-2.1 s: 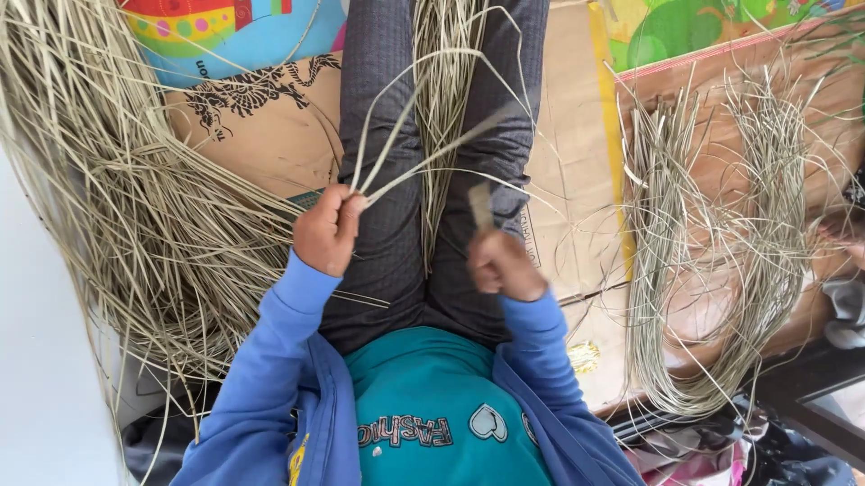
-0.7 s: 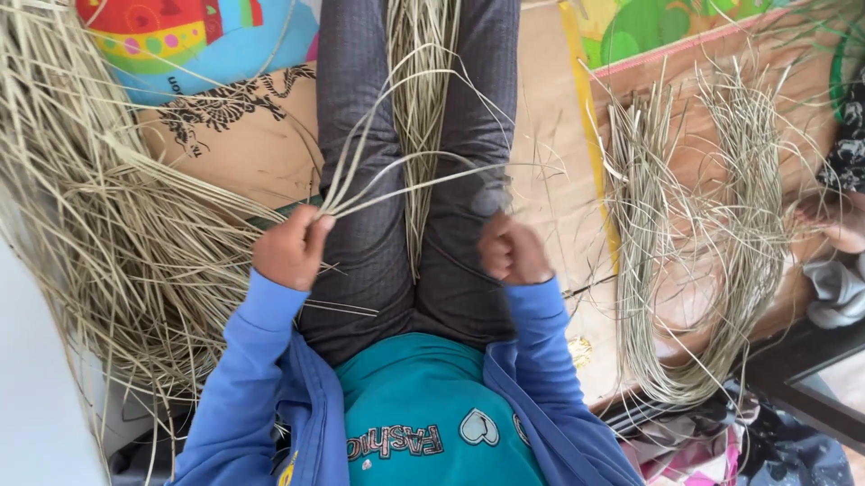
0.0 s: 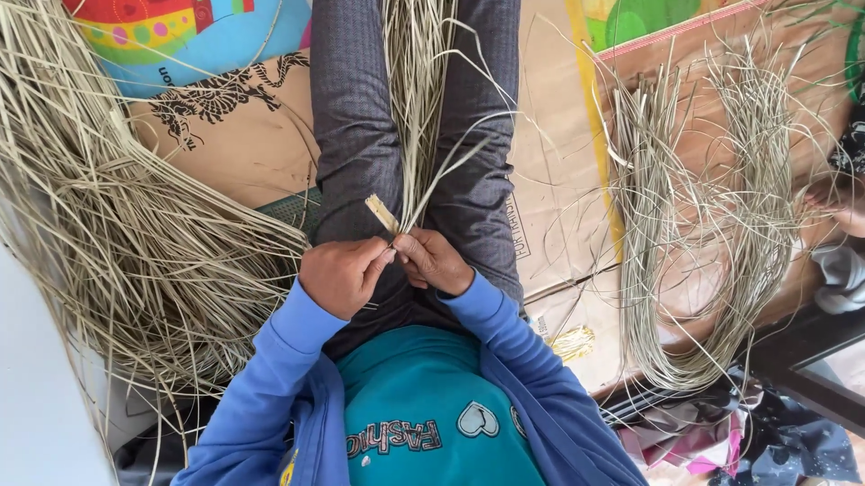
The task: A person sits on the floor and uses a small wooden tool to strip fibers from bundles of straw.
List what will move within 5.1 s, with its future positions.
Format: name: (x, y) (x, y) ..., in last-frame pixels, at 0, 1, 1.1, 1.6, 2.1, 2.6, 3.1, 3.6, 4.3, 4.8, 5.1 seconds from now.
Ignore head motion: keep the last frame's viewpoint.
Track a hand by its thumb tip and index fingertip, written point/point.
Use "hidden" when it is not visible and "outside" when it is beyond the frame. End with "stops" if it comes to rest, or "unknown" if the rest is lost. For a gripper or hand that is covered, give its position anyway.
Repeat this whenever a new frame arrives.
small flat wooden tool: (388, 221) (531, 195) (525, 201) (424, 196) (498, 178) (646, 179) (725, 229) (573, 202) (451, 204) (598, 161) (616, 184)
small bunch of straw strands: (400, 235) (348, 230) (337, 232) (417, 215) (401, 211) (366, 201) (330, 192) (415, 218) (430, 235) (407, 268) (413, 248)
left hand: (390, 247)/(376, 260) (277, 202)/(278, 206) (272, 215)/(246, 182) (426, 224)/(409, 213) (383, 218)/(370, 220) (334, 203)/(324, 212) (317, 207)/(307, 213) (403, 225)/(399, 230) (434, 243)/(424, 244) (390, 280)/(393, 280) (408, 254)/(392, 266)
right hand: (399, 235)/(405, 261) (531, 205)/(511, 228) (523, 213)/(501, 234) (425, 208)/(423, 239) (508, 190)/(488, 217) (642, 191)/(617, 205) (729, 212)/(699, 236) (553, 212)/(521, 228) (434, 204)/(448, 230) (588, 158)/(581, 185) (612, 169)/(583, 173)

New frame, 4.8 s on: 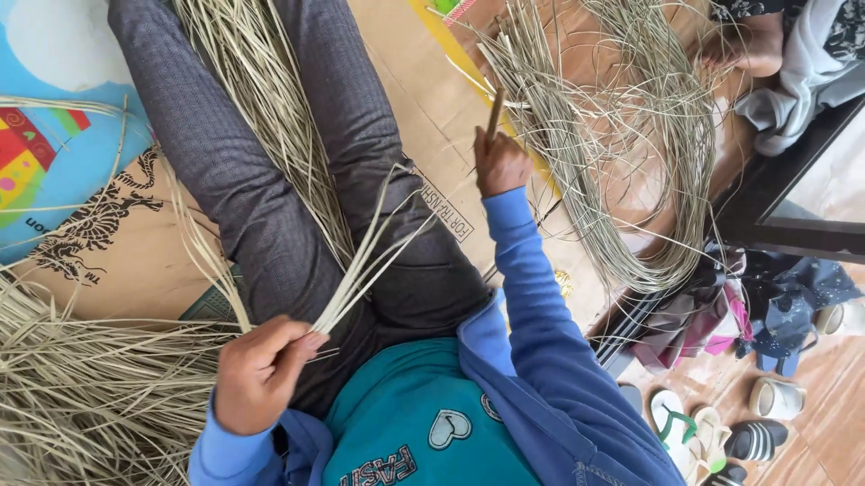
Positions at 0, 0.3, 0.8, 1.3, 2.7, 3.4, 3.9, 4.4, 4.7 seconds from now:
small flat wooden tool: (492, 124) (511, 142) (368, 245) (424, 160) (415, 154) (444, 202) (395, 177) (512, 132) (374, 269)
small bunch of straw strands: (327, 321) (321, 302) (357, 287) (348, 308) (353, 329) (352, 305) (359, 313) (287, 323) (354, 299)
left hand: (314, 340)/(317, 340) (316, 310)/(309, 327) (360, 290)/(351, 303) (339, 312)/(335, 332) (349, 343)/(344, 345) (337, 321)/(337, 322) (348, 324)/(340, 330) outside outside
right hand: (481, 126)/(489, 153) (498, 130)/(479, 144) (346, 258)/(361, 266) (408, 165)/(431, 184) (399, 165)/(419, 181) (438, 203)/(432, 187) (383, 187)/(400, 196) (488, 127)/(499, 144) (357, 275)/(363, 263)

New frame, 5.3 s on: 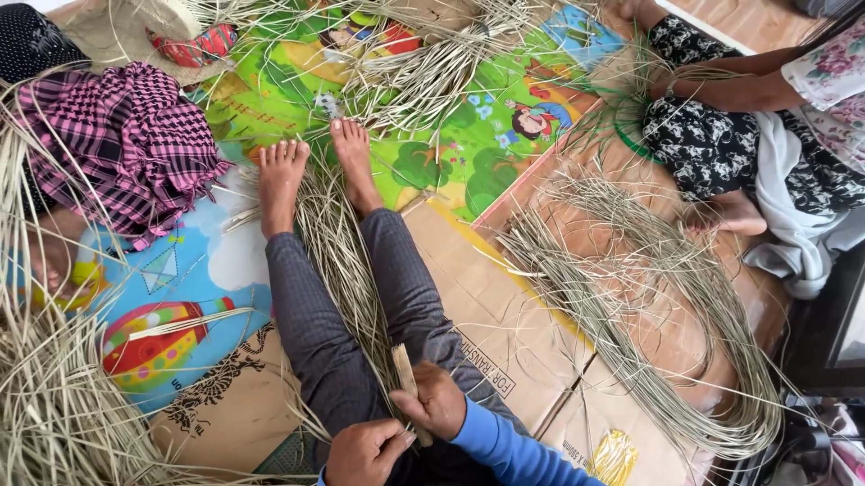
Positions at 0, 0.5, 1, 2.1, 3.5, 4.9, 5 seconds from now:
small flat wooden tool: (409, 387) (532, 276) (419, 382) (402, 354) (467, 301) (494, 303) (457, 332)
small bunch of straw strands: (403, 424) (314, 450) (405, 411) (392, 397) (347, 444) (343, 409) (375, 395)
left hand: (311, 151)/(294, 138) (314, 326)/(311, 313) (408, 427)/(402, 433) (388, 393)/(378, 421) (350, 450)/(336, 473) (346, 419)/(344, 420) (377, 398)/(370, 411)
right hand: (397, 394)/(415, 404) (514, 277)/(524, 293) (403, 390)/(403, 406) (383, 361)/(409, 373) (453, 308)/(470, 323) (478, 301)/(489, 298) (453, 331)/(472, 309)

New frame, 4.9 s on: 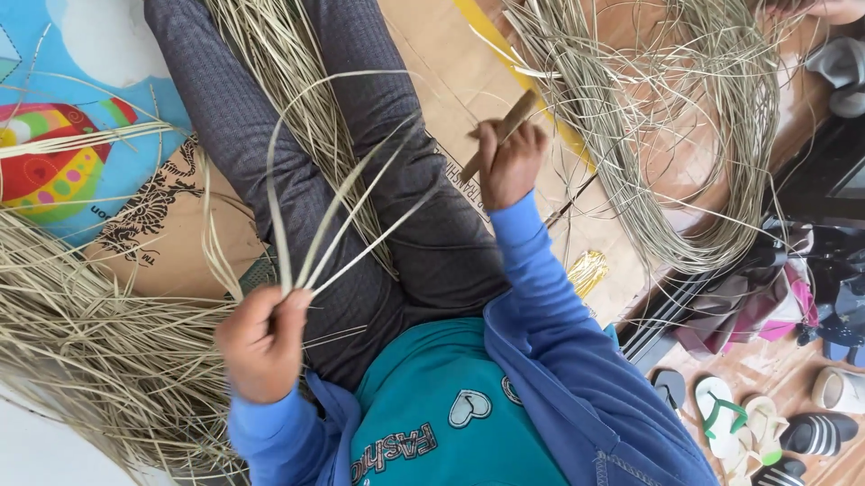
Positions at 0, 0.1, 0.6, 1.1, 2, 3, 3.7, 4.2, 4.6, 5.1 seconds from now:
small flat wooden tool: (497, 135) (447, 183) (444, 154) (392, 223) (399, 209) (343, 236) (375, 213) (338, 242) (404, 209) (576, 143)
small bunch of straw strands: (299, 285) (338, 269) (311, 289) (280, 252) (290, 249) (334, 258) (348, 256) (349, 257) (273, 269) (192, 274)
left hand: (304, 296)/(302, 297) (341, 274)/(334, 288) (312, 291)/(312, 310) (278, 254)/(291, 269) (279, 252)/(280, 264) (319, 260)/(320, 279) (327, 261)/(336, 277) (343, 272)/(338, 278) (261, 275)/(263, 271) (195, 288)/(205, 286)
right hand: (476, 132)/(491, 128) (440, 180)/(470, 152) (423, 158)/(445, 182) (406, 243)/(405, 217) (417, 215)/(434, 249) (361, 241)/(379, 276) (390, 215)/(392, 249) (361, 250)/(381, 279) (428, 215)/(445, 246) (556, 156)/(575, 165)

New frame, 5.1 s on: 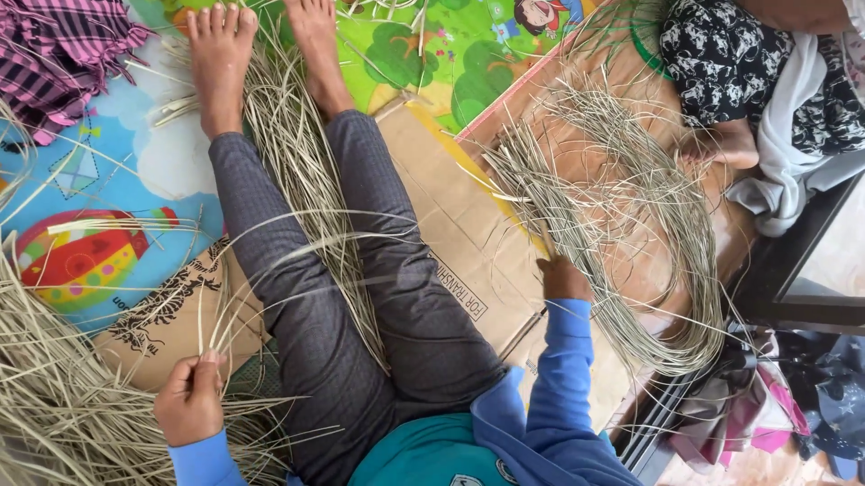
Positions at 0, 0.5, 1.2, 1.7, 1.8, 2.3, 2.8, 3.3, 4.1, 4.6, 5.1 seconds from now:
small flat wooden tool: (551, 251) (378, 319) (359, 320) (426, 293) (466, 279) (360, 326) (329, 314) (355, 305) (450, 275) (366, 308) (388, 292)
small bunch of straw strands: (212, 344) (343, 328) (359, 334) (311, 340) (276, 341) (282, 323) (338, 328) (337, 348) (231, 341) (364, 326) (354, 334)
left hand: (212, 357)/(220, 357) (338, 341)/(336, 341) (346, 343)/(343, 361) (295, 352)/(302, 354) (261, 354)/(269, 354) (275, 329)/(287, 336) (323, 340)/(328, 350) (320, 355)/(321, 372) (143, 338)/(151, 333) (364, 331)/(355, 329) (340, 341)/(339, 349)
right hand: (536, 261)/(552, 269) (389, 338)/(404, 333) (366, 335)/(380, 334) (437, 294)/(453, 327) (475, 278)/(485, 312) (378, 338)/(380, 354) (343, 331)/(351, 356) (365, 310)/(381, 343) (439, 289)/(435, 312) (372, 320)/(383, 344) (399, 293)/(410, 329)

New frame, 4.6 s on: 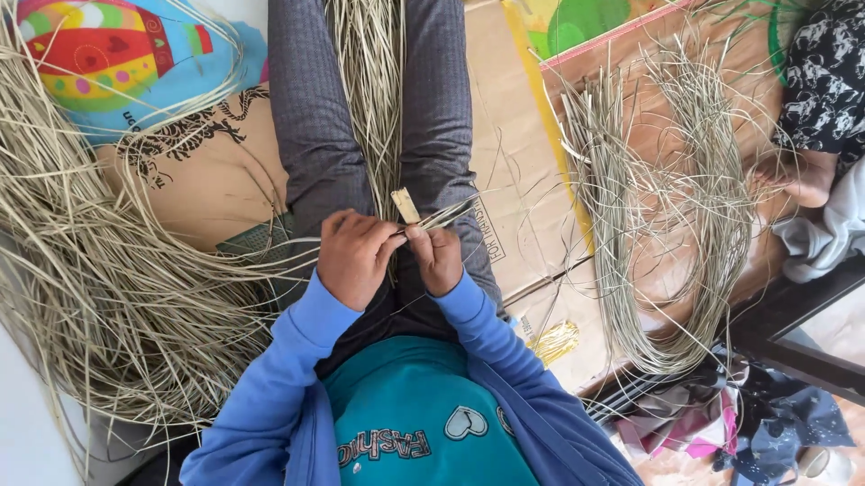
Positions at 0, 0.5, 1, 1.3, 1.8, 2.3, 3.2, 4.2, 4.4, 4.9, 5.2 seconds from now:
small flat wooden tool: (408, 212) (440, 204) (516, 191) (578, 181) (591, 201) (453, 175) (518, 211) (426, 235) (429, 215) (496, 143) (546, 128)
small bunch of straw strands: (403, 231) (392, 236) (351, 230) (356, 231) (389, 233) (416, 264) (413, 243) (409, 244) (418, 249) (399, 294) (371, 299)
left hand: (405, 237)/(395, 231) (376, 238)/(373, 246) (326, 230)/(329, 240) (333, 230)/(333, 239) (379, 238)/(369, 251) (403, 271)/(392, 278) (401, 248)/(397, 249) (404, 245)/(399, 256) (414, 256)/(407, 267) (402, 302)/(392, 309) (362, 312)/(353, 322)
right hand: (411, 227)/(413, 254) (452, 209)/(450, 249) (529, 200)/(519, 235) (586, 195)/(572, 225) (584, 193)/(543, 198) (439, 175)/(454, 191) (508, 202)/(492, 212) (403, 222)/(426, 230) (415, 212)/(435, 231) (487, 142)/(490, 170) (535, 127)/(536, 153)

